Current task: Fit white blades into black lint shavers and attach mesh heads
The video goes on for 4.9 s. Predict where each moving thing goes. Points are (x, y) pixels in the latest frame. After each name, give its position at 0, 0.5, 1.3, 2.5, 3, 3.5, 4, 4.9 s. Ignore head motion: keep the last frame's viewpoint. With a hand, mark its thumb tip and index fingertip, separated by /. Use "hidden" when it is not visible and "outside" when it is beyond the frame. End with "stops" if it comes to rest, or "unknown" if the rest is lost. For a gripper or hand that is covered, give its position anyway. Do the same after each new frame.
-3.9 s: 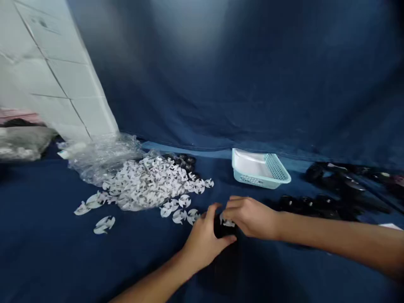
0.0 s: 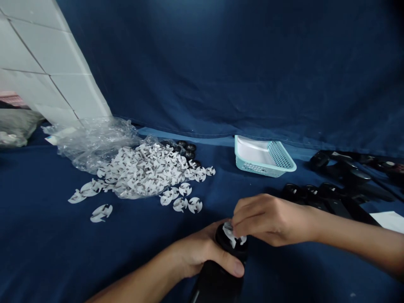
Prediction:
black lint shaver body: (222, 274) (227, 274) (227, 264) (229, 267) (229, 262) (218, 241) (218, 229) (222, 249)
white rotary blade: (234, 234) (236, 237) (231, 228) (231, 227) (230, 224) (226, 214) (215, 199) hidden
black round mesh head: hidden hidden hidden hidden hidden (187, 152) (203, 145) (230, 216)
left hand: (245, 280)/(246, 246) (249, 285)/(241, 235) (239, 254)/(226, 219) (242, 253)/(229, 218) (242, 253)/(227, 217) (235, 240)/(225, 206) (228, 218)/(218, 194) (240, 235)/(230, 202)
right hand: (245, 233)/(234, 245) (247, 239)/(237, 248) (253, 231)/(245, 242) (244, 213)/(226, 194) (233, 166)/(226, 174) (183, 154)/(186, 152) (201, 148)/(199, 145) (236, 238)/(217, 214)

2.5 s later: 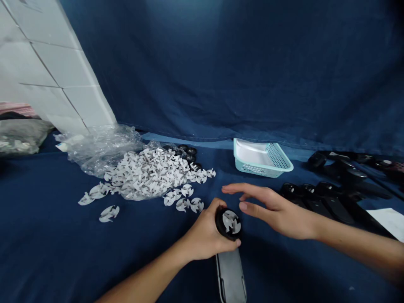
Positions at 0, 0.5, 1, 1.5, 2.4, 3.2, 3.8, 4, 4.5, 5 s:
black lint shaver body: (230, 258) (229, 254) (219, 236) (219, 225) (223, 244) (231, 209) (295, 191) (286, 181) (252, 180) (261, 167)
white rotary blade: (231, 222) (230, 220) (226, 211) (215, 198) hidden hidden (309, 160) hidden hidden hidden
black round mesh head: hidden hidden (189, 155) (203, 148) (229, 212) (256, 186) (331, 162) (319, 157) (285, 160) (289, 154)
left hand: (241, 245)/(229, 214) (241, 245)/(227, 214) (235, 235)/(225, 204) (228, 215)/(218, 193) (239, 230)/(230, 200) (252, 199)/(244, 165) (314, 182)/(302, 148) (310, 156)/(293, 143) (271, 146)/(270, 163) (282, 155)/(266, 142)
right hand: (241, 206)/(225, 191) (231, 165)/(225, 174) (185, 157)/(188, 155) (201, 151)/(200, 148) (236, 232)/(217, 210) (257, 209)/(244, 176) (327, 183)/(331, 144) (316, 178)/(321, 141) (284, 176)/(283, 152) (290, 159)/(279, 142)

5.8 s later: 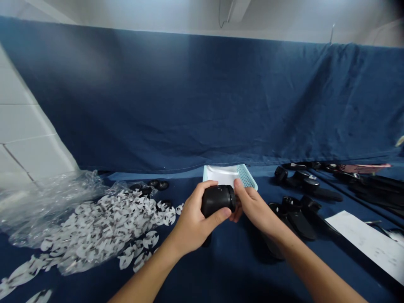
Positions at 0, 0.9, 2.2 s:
black lint shaver body: (211, 210) (205, 208) (230, 217)
black round mesh head: (232, 199) (224, 192) hidden
left hand: (229, 208)/(217, 184) (219, 197)/(211, 179) (241, 233)/(230, 195)
right hand: (234, 181)/(224, 202) (229, 209)/(224, 171) (244, 195)/(220, 192)

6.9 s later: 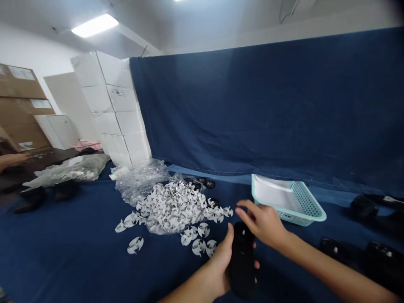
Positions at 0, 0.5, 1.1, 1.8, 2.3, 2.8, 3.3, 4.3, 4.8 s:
black lint shaver body: (242, 259) (243, 257) (235, 252) (244, 261) (246, 265) (247, 268) (247, 268) (249, 268) (249, 272)
white rotary blade: hidden (204, 200) (229, 200) (245, 228) (247, 229) (251, 235) (251, 234) (251, 233) (260, 240)
left hand: (227, 220)/(256, 246) (235, 230)/(243, 238) (225, 220)/(247, 238) (237, 226)/(256, 248) (240, 228)/(255, 244) (243, 231)/(256, 244) (243, 232)/(256, 245) (248, 235)/(248, 236) (253, 238)/(251, 239)
right hand: (237, 208)/(236, 204) (204, 203)/(204, 199) (228, 199)/(225, 198) (252, 233)/(253, 233) (253, 236)/(254, 234) (256, 234)/(246, 232) (255, 235)/(246, 233) (256, 233)/(253, 236) (268, 243)/(254, 238)

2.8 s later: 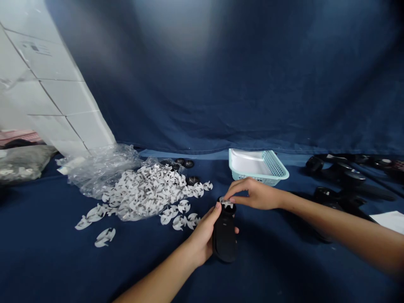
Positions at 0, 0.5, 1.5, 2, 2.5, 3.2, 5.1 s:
white rotary blade: (227, 204) (227, 203) (227, 202) (235, 206) (233, 208) (235, 211) (231, 208)
left hand: (220, 202)/(232, 211) (220, 203)/(233, 212) (225, 205)/(226, 206) (229, 206)/(229, 208) (228, 206)/(228, 206) (230, 209)/(230, 208) (224, 206)/(227, 210)
right hand: (231, 202)/(222, 202) (231, 203)/(222, 203) (232, 201)/(229, 204) (242, 207)/(230, 205) (238, 207)/(232, 205) (246, 217)/(239, 219) unknown

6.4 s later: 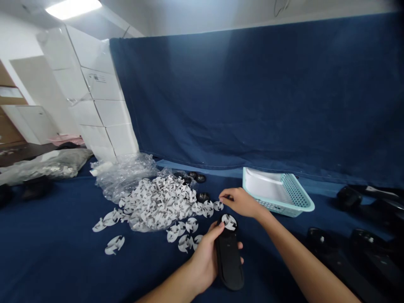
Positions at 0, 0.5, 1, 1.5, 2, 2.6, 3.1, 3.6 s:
black lint shaver body: (229, 253) (227, 255) (224, 260) (223, 249) (229, 254) (225, 256) (222, 250) (223, 250)
black round mesh head: (203, 198) (203, 197) (209, 190) (252, 214) (237, 223) (235, 228) (228, 220) (228, 219)
left hand: (223, 222)/(230, 226) (217, 217)/(240, 236) (215, 217)/(241, 239) (214, 215)/(232, 227) (226, 224)/(224, 215) (222, 219)/(226, 220) (218, 217)/(220, 215) (218, 215)/(223, 217)
right hand: (221, 198)/(217, 201) (214, 199)/(207, 199) (209, 193)/(211, 192) (258, 225)/(247, 207) (241, 240)/(227, 207) (235, 245)/(216, 218) (219, 233)/(222, 205) (228, 236)/(221, 209)

